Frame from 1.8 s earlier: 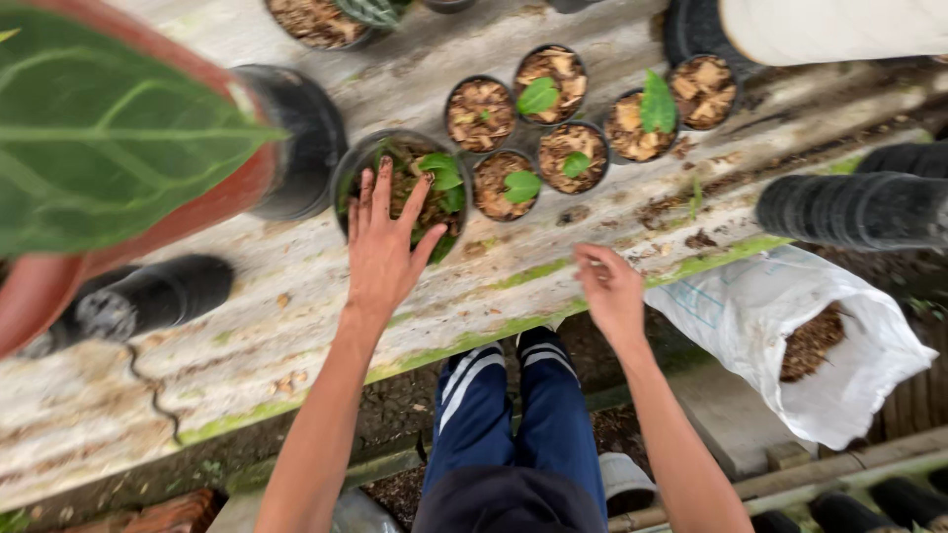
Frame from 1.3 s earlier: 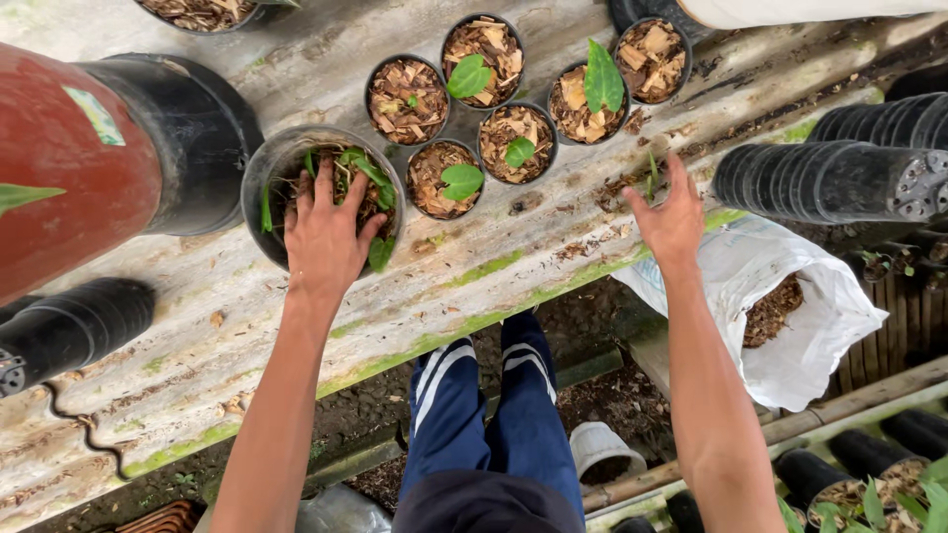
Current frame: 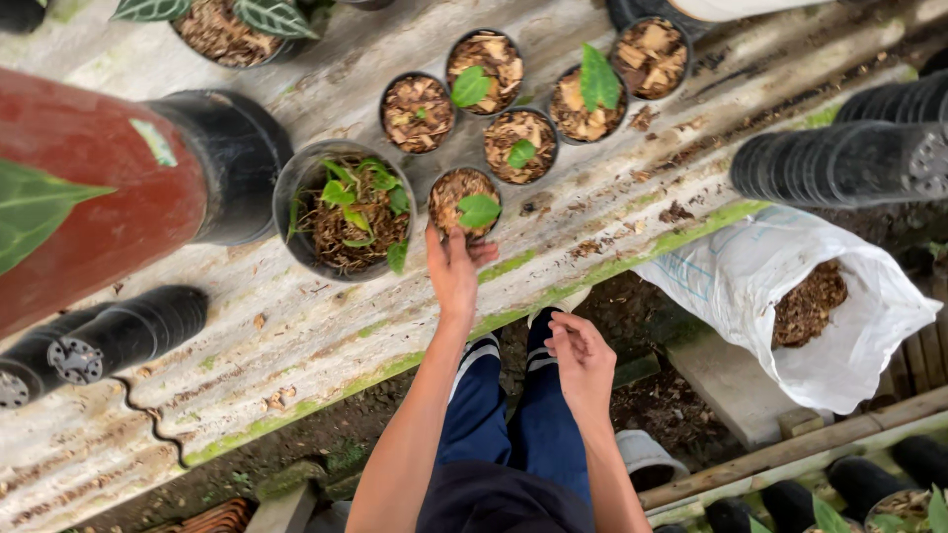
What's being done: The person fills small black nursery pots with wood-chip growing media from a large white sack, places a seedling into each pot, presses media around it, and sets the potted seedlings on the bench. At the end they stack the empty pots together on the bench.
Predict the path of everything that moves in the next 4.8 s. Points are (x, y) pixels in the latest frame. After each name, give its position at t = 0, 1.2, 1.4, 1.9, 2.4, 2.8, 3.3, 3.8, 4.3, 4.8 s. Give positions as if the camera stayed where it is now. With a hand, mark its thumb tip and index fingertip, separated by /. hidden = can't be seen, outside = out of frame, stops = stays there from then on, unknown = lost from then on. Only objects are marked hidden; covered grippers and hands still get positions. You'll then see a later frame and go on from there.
small black nursery pot: (464, 204) (856, 412) (865, 399) (890, 404) (885, 380) (858, 377) (844, 376) (840, 376) (866, 383) (871, 385)
seedling with heart-shaped leaf: (477, 210) (841, 375) (827, 346) (826, 306) (901, 365) (906, 369) (899, 381) (901, 384) (920, 389) (946, 391)
left hand: (453, 229)/(444, 212) (776, 372)/(778, 365) (783, 348)/(783, 341) (786, 314)/(777, 306) (831, 343)/(846, 320) (839, 341)/(839, 329) (828, 335)/(813, 327) (794, 358)/(783, 365) (817, 375)/(814, 372) (814, 390)/(814, 379)
right hand: (558, 329)/(555, 316) (851, 424)/(835, 399) (836, 405)/(836, 392) (825, 397)/(863, 398) (835, 365)/(851, 345) (833, 357)/(834, 351) (833, 370)/(832, 363) (833, 373)/(834, 371) (845, 379)/(846, 375) (868, 379)/(867, 375)

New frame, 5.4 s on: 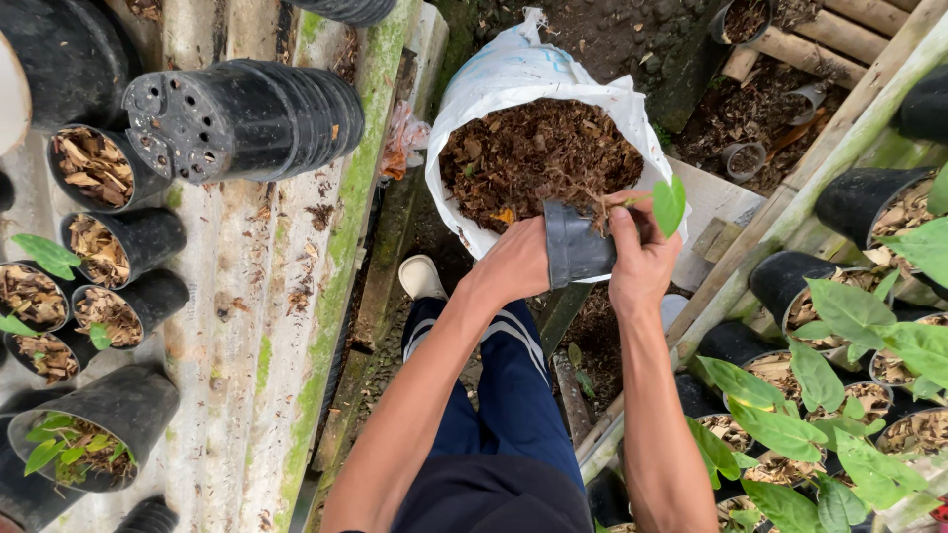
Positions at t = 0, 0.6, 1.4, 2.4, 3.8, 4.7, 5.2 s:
small black nursery pot: (579, 243) (587, 244) (613, 237) (623, 235) (569, 211) (576, 213) (618, 232)
seedling with heart-shaped leaf: (640, 203) (651, 203) (685, 201) (698, 210) (217, 212) stops
left hand: (578, 259)/(575, 243) (578, 264)/(600, 255) (554, 228)/(548, 223) (574, 246)/(575, 232) (526, 195)/(536, 180) (531, 202)/(540, 188) (524, 219)/(531, 209)
right hand: (619, 212)/(621, 208) (626, 213)/(625, 214) (675, 207)/(672, 208) (678, 211)/(675, 210) (430, 280)/(422, 226) (575, 257)/(643, 185) (661, 250)/(632, 208)

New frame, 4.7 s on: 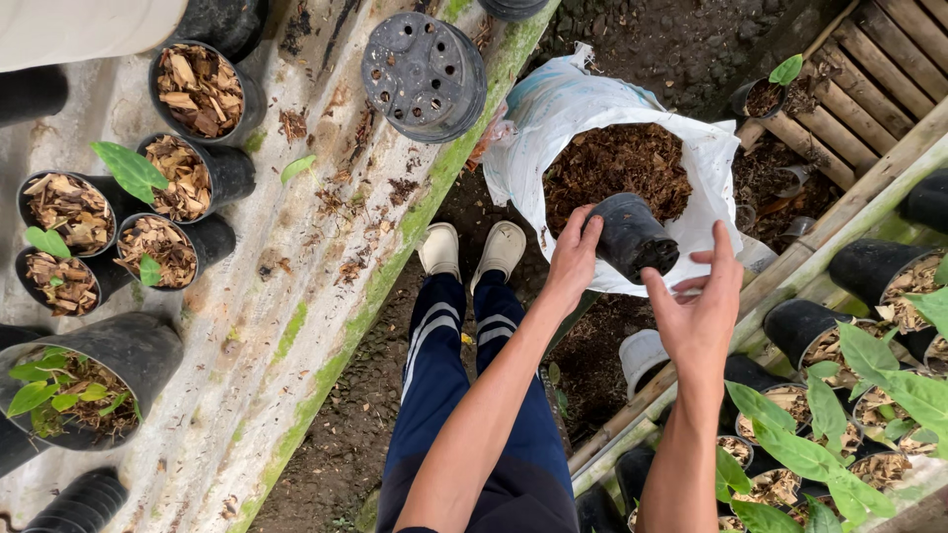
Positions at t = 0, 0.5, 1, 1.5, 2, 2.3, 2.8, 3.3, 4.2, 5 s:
small black nursery pot: (633, 237) (694, 258) (589, 164) (491, 119) (398, 77) stops
small black nursery pot: (206, 93) (206, 93) (206, 93) (212, 93) (218, 93) (290, 177) (592, 286) (646, 262) (693, 269) (694, 289)
left hand: (598, 219)/(602, 208) (605, 233)/(608, 224) (574, 255)/(574, 240) (265, 172)/(284, 175) (248, 118)/(273, 124) (311, 215)/(338, 234) (541, 281)/(537, 287) (636, 256)/(639, 251) (698, 287)/(686, 284) (696, 322)/(678, 304)
right hand: (649, 275)/(732, 221) (745, 279)/(710, 239) (573, 232)/(697, 128) (374, 110)/(388, 39) (480, 218)/(505, 163) (478, 262)/(483, 237) (624, 300)/(607, 261) (625, 268)/(683, 248) (677, 291)/(723, 262) (691, 313)/(724, 276)

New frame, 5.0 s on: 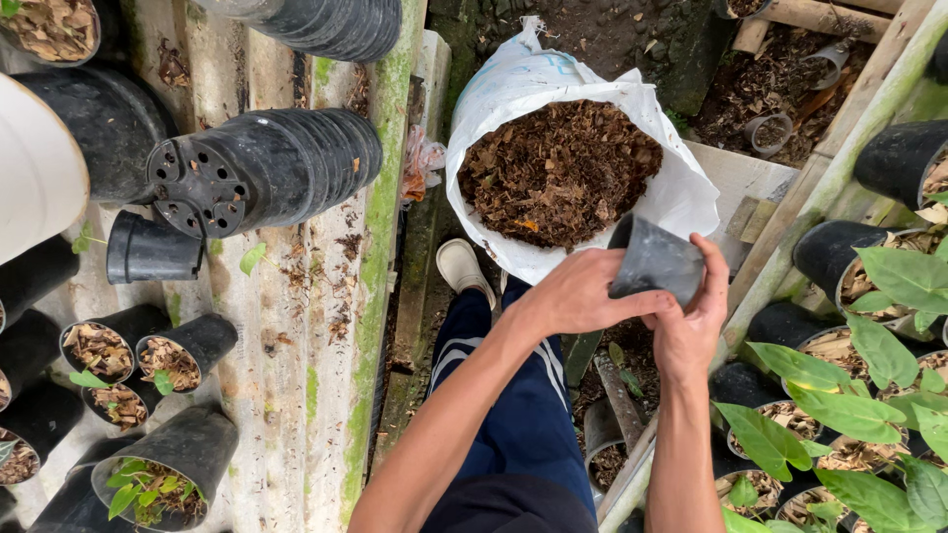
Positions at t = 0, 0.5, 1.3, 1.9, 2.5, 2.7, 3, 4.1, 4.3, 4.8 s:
small black nursery pot: (656, 264) (692, 269) (195, 223) (206, 194) stops
left hand: (662, 304)/(654, 280) (605, 267)/(588, 264) (495, 260)/(484, 227) (492, 231)/(457, 235) (460, 216)/(453, 206) (456, 209)/(462, 202) (455, 206)/(463, 202) (567, 110)/(580, 96) (556, 115)/(561, 106) (573, 123)/(581, 90)
right hand: (656, 294)/(699, 235) (772, 288)/(712, 249) (197, 326)/(110, 236) (525, 204)/(565, 146) (501, 229)/(470, 187) (493, 223)/(472, 192) (475, 201)/(461, 177) (526, 167)/(521, 155) (515, 179)/(511, 164) (527, 184)/(529, 148)

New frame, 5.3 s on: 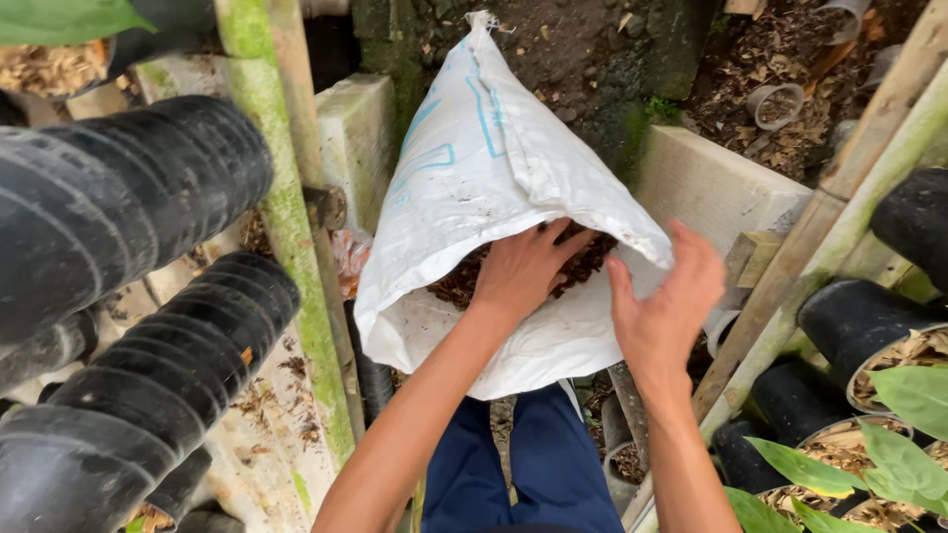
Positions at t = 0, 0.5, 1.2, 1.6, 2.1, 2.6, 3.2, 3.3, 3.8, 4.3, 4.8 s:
small black nursery pot: (73, 407) (73, 407) (73, 407) (73, 407) (73, 407) (73, 407) (73, 407) (73, 407) (73, 407) (127, 429) (181, 450)
seedling with heart-shaped leaf: (174, 428) (174, 428) (174, 428) (174, 428) (174, 428) (174, 428) (174, 428) (174, 428) (174, 428) outside outside
large white sack of wood-chip media: (511, 244) (480, 243) (493, 250) (479, 258) (482, 260) (506, 257) (513, 261) stops
left hand: (559, 274)/(586, 229) (559, 214)/(578, 177) (510, 315)/(548, 288) (482, 287)/(517, 279) (477, 269)/(515, 274) (509, 300)/(535, 275) (521, 319)/(502, 292) (514, 313)/(502, 312) (388, 435)/(387, 413) (124, 457)/(106, 443) (182, 438)/(168, 423)
right hand: (624, 261)/(661, 233) (599, 255)/(598, 252) (535, 363)/(540, 356) (532, 373)/(519, 396) (537, 391)/(529, 412) (556, 386)/(557, 429) (574, 371)/(602, 401) (570, 365)/(598, 394) (523, 356)/(549, 302) (348, 441)/(357, 409) (249, 438)/(250, 412)

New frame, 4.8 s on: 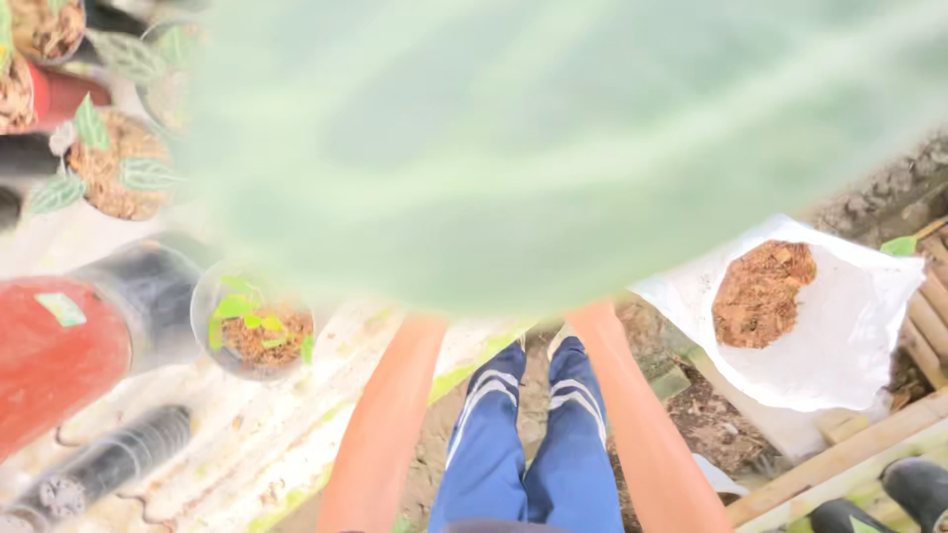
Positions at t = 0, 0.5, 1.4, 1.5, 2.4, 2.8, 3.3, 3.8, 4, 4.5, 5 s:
small black nursery pot: (513, 218) (514, 260) (813, 395) (853, 410) (901, 407) (898, 392) (874, 377) (862, 380) (857, 384) (843, 394) (847, 391)
seedling with heart-shaped leaf: (418, 288) (277, 371) hidden hidden hidden hidden hidden hidden hidden hidden hidden
seedling with long pointed leaf: hidden (506, 243) (796, 365) (824, 365) (841, 296) (860, 346) (924, 375) (924, 389) (932, 390) (883, 384) (924, 389)
left hand: (473, 205)/(479, 186) (510, 312)/(513, 291) (756, 415)/(763, 407) (786, 407)/(790, 391) (787, 311)/(775, 311) (807, 349)/(815, 320) (816, 355)/(825, 349) (818, 364)/(824, 354) (820, 353)/(830, 341) (760, 315)/(760, 305) (809, 369)/(798, 371)
right hand: (557, 248)/(559, 234) (312, 425)/(305, 385) (848, 414)/(793, 373) (875, 432)/(848, 387) (842, 412)/(920, 417) (869, 382)/(885, 372) (840, 373)/(860, 363) (844, 375)/(857, 371) (859, 380)/(862, 376) (864, 393)/(861, 391) (886, 392)/(882, 394)

